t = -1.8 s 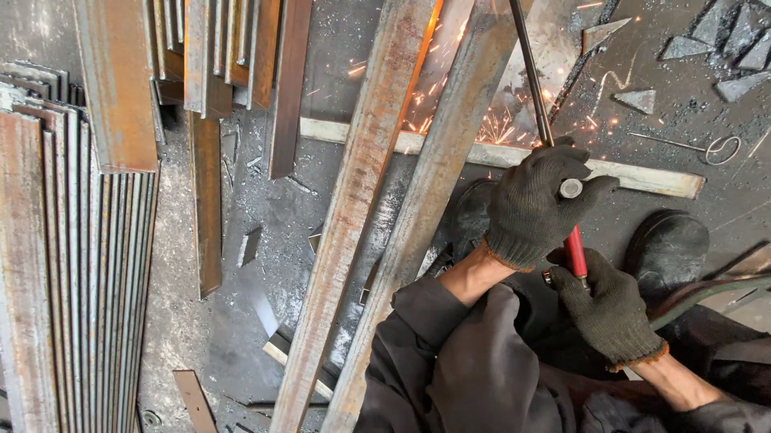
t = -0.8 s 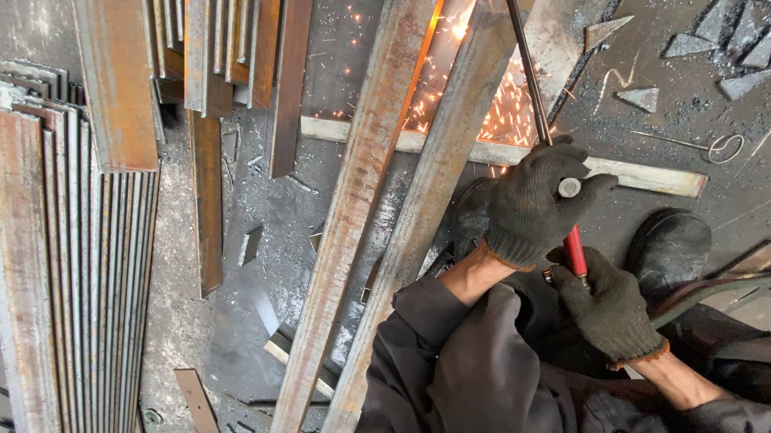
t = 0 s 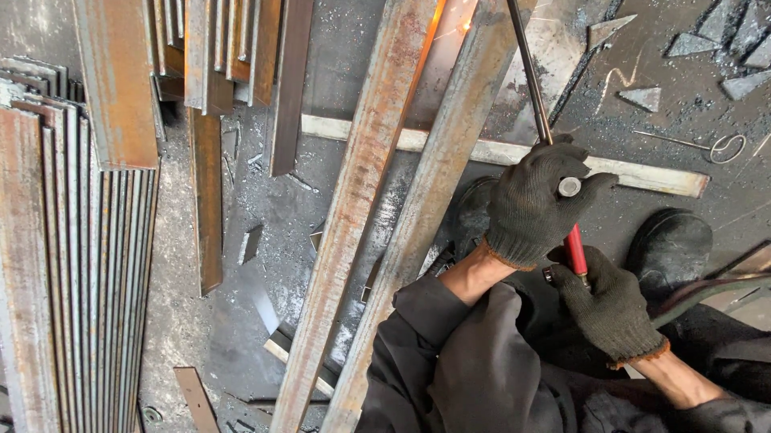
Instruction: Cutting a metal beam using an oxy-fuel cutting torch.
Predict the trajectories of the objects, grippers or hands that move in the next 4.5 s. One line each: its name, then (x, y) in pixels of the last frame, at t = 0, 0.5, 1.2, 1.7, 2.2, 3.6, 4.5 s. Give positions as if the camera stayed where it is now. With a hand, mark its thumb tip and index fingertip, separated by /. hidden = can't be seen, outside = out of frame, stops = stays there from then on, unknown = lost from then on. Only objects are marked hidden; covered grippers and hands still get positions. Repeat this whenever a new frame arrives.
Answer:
oxy-fuel cutting torch with red handle: (561, 195) (563, 194) (592, 193) (589, 196) (587, 197) (545, 149) (516, 155)
left hand: (611, 186)/(578, 176) (611, 186)/(578, 175) (639, 186)/(634, 150) (616, 197)/(638, 154) (630, 197)/(626, 170) (597, 147)/(575, 107) (552, 153)/(539, 119)
right hand: (551, 273)/(560, 252) (553, 272)/(560, 250) (566, 270)/(570, 250) (562, 275)/(573, 255) (563, 277)/(572, 255) (526, 237)/(533, 220) (497, 234)/(507, 225)

